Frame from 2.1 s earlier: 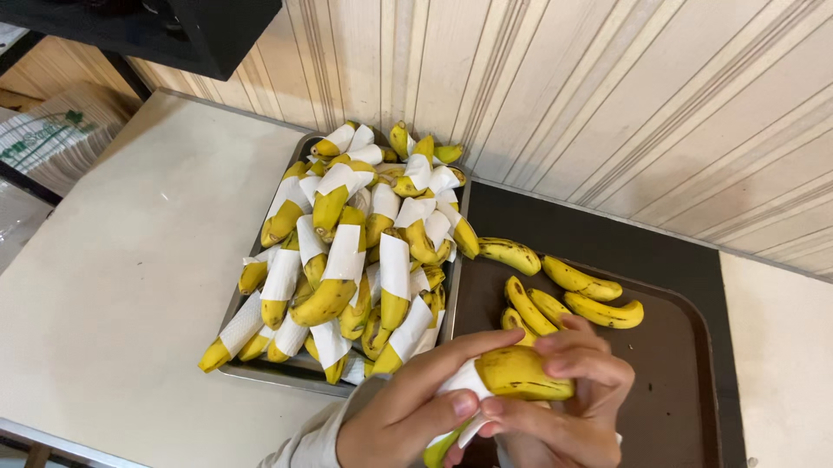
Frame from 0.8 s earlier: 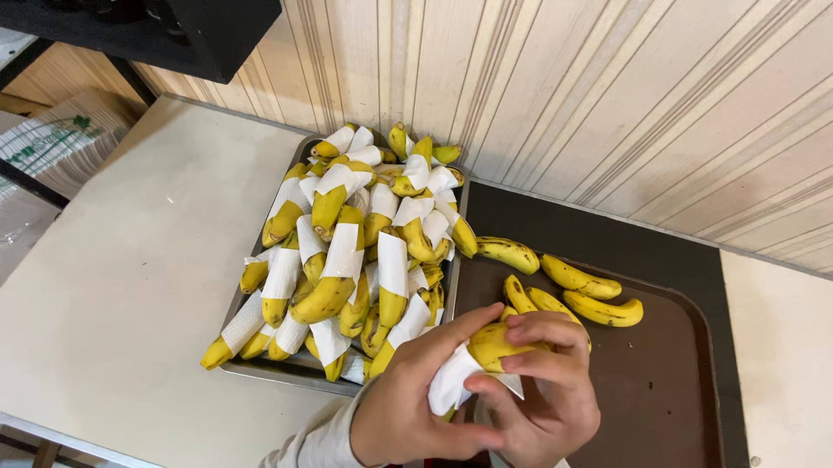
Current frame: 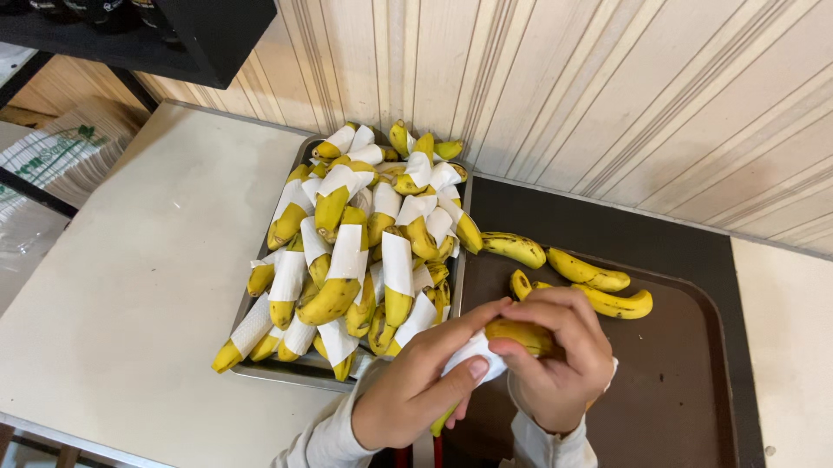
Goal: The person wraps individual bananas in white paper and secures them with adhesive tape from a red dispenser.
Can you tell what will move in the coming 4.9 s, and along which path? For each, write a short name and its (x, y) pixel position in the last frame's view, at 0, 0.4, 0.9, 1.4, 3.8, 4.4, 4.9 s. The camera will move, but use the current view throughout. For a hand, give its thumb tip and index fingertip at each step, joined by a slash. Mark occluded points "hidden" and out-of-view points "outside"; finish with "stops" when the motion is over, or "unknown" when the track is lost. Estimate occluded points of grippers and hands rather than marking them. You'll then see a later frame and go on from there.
yellow banana with a green tip: (487, 354) (439, 370) outside outside (378, 429) (471, 335) (491, 353)
white paper wrapper: (472, 358) (442, 363) outside outside (400, 392) (430, 365) (449, 376)
left hand: (484, 365)/(510, 310) (447, 375)/(468, 292) (160, 410)/outside outside/(195, 411) (380, 437)/(409, 341) (436, 385)/(439, 315) (459, 398)/(467, 328)
right hand: (495, 350)/(510, 314) (496, 329)/(480, 304) outside outside outside (484, 427)/(531, 416) (485, 394)/(540, 345)

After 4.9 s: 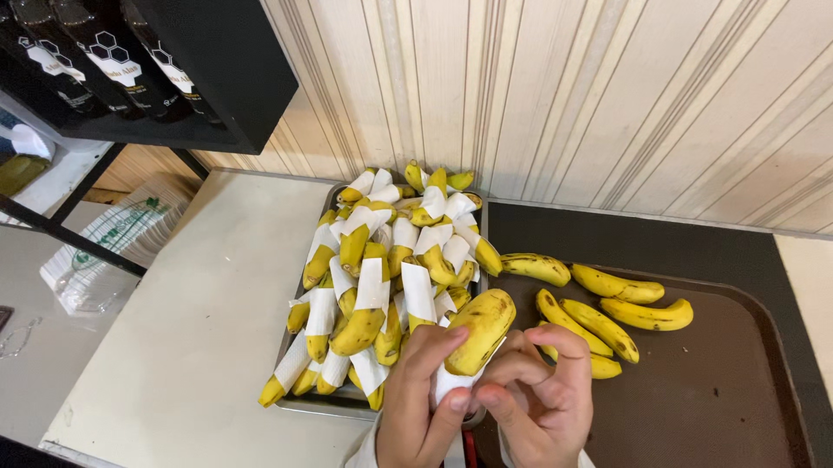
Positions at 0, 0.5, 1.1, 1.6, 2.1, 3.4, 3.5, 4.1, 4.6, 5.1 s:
yellow banana with a green tip: (470, 348) (475, 341) (476, 339) (495, 355) (535, 365) (402, 227) stops
white paper wrapper: (454, 382) (462, 376) (461, 371) (479, 364) (513, 398) (408, 210) stops
white paper wrapper: outside outside outside outside outside outside outside outside outside (459, 430)
left hand: (459, 398)/(464, 336) (466, 383)/(476, 331) (476, 374)/(477, 320) (475, 376)/(497, 328) (523, 415)/(524, 335) outside/(434, 455) outside/(422, 461) outside outside (425, 450)/(441, 460)
right hand: (488, 397)/(533, 347) (486, 377)/(522, 328) (482, 372)/(516, 343) (478, 384)/(550, 315) (545, 355)/(560, 335) outside outside outside outside (531, 288)/(536, 258)

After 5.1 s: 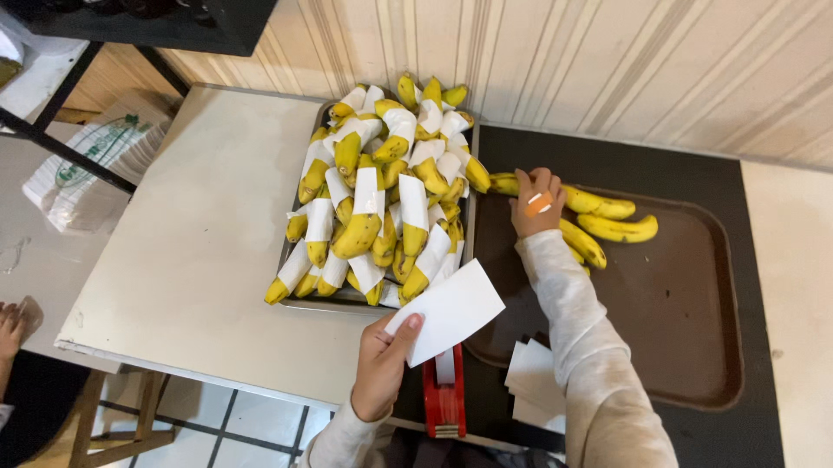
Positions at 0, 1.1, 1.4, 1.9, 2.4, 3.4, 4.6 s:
yellow banana with dark streaks: (513, 185) (513, 191) (503, 201) (503, 211) (482, 206) (468, 226) (491, 223)
white paper wrapper: (446, 311) (488, 180) (498, 160) (473, 224) (476, 242) (461, 231) (478, 226)
left hand: (417, 323)/(431, 333) (468, 236)/(477, 196) (474, 239)/(494, 216) (437, 239)/(479, 217) (477, 241)/(458, 213) (478, 263)/(487, 242) (495, 268)/(503, 186)
right hand: (513, 207)/(520, 177) (502, 213)/(538, 177) (499, 224)/(533, 186) (506, 242)/(536, 194) (487, 252)/(525, 200) (501, 251)/(497, 247) (495, 251)/(496, 228)

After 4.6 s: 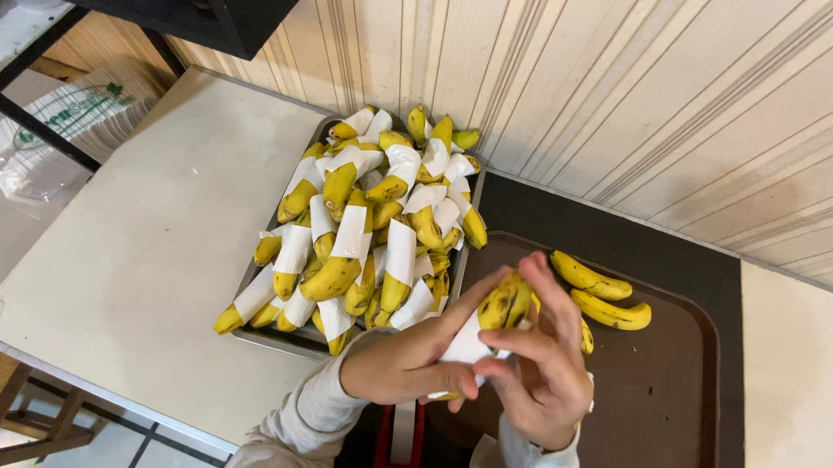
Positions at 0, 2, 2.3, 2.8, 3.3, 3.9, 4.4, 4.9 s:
yellow banana with dark streaks: (484, 330) (364, 461) outside (349, 462) (407, 414) (474, 339) (492, 323) (497, 328)
white paper wrapper: (469, 344) outside outside (354, 466) (409, 421) (465, 361) (480, 352) (484, 355)
red tape dispenser: (401, 436) (401, 436) (411, 460) (412, 458) (412, 443) stops
left hand: (480, 392)/(504, 281) outside/(375, 410) outside/(376, 433) outside/(353, 424) (402, 452)/(420, 363) (474, 389)/(478, 272) (499, 371)/(482, 265) (496, 378)/(484, 289)

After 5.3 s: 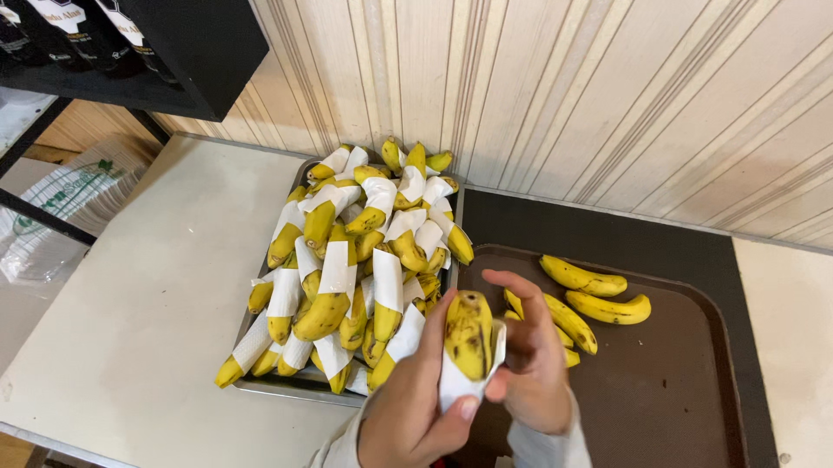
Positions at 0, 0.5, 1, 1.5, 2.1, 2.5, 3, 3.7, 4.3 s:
yellow banana with dark streaks: (467, 350) (462, 334) (451, 332) (453, 309) (443, 174) hidden hidden hidden hidden
white paper wrapper: (462, 382) (450, 357) (445, 351) (449, 337) (444, 178) hidden hidden hidden hidden
left hand: (475, 403)/(451, 298) (461, 375)/(450, 285) (450, 368)/(447, 286) (442, 388)/(422, 282) outside/(444, 377) outside outside outside outside
right hand: (492, 398)/(488, 283) (485, 452)/(508, 422) (483, 431)/(506, 324) (446, 370)/(477, 286) (450, 189)/(476, 148) (419, 277)/(409, 249) outside outside outside

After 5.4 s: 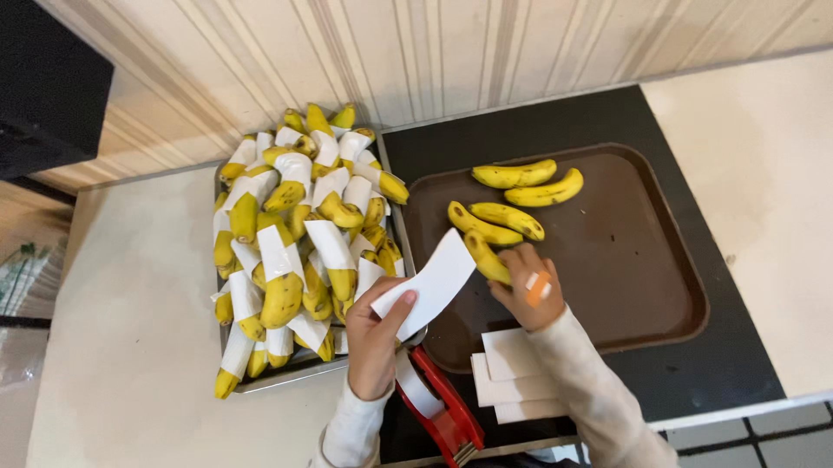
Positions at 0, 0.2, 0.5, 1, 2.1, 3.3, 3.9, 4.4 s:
yellow banana with a round bruise: (489, 260) (535, 247) (461, 255) (374, 254) (403, 267) (422, 282) (413, 304) (358, 407)
white paper wrapper: (427, 286) (420, 268) (420, 263) (387, 211) (393, 278) (420, 269) (405, 300) (351, 401)
left hand: (414, 297)/(416, 289) (393, 273)/(406, 255) (387, 286)/(422, 238) (331, 296)/(347, 242) (396, 288)/(410, 244) (399, 249)/(433, 221) (398, 303)/(409, 247) (329, 421)/(354, 384)
right hand: (494, 290)/(502, 265) (521, 273)/(548, 256) (448, 298)/(477, 254) (350, 306)/(373, 270) (404, 282)/(408, 295) (397, 262)/(392, 251) (379, 283)/(338, 253) (461, 435)/(456, 406)

